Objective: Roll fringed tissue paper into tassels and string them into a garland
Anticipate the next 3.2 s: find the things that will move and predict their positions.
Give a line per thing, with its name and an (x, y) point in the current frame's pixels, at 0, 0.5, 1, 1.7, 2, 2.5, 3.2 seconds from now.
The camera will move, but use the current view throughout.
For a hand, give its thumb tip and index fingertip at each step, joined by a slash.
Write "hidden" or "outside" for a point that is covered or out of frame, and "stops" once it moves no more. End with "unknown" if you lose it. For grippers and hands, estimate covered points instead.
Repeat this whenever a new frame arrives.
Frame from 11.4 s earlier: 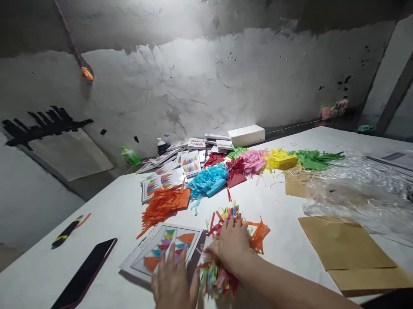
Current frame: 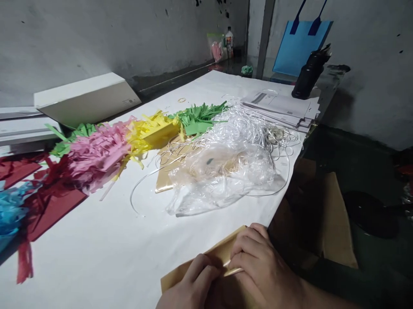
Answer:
folded golden-brown paper: (216, 275) (219, 280) (223, 287) stops
right hand: (240, 261)/(233, 275) (226, 260)/(228, 269) (229, 260)/(224, 267) (230, 262)/(228, 271) (231, 257)/(231, 271) (232, 268)/(230, 278) (231, 266)/(221, 265)

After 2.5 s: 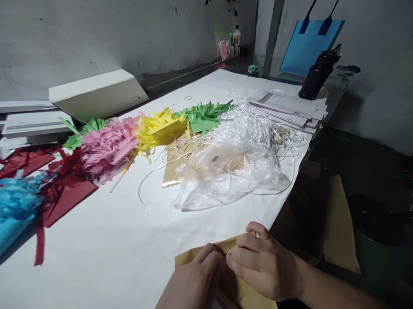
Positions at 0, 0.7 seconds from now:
right hand: (236, 261)/(234, 272) (236, 260)/(225, 259)

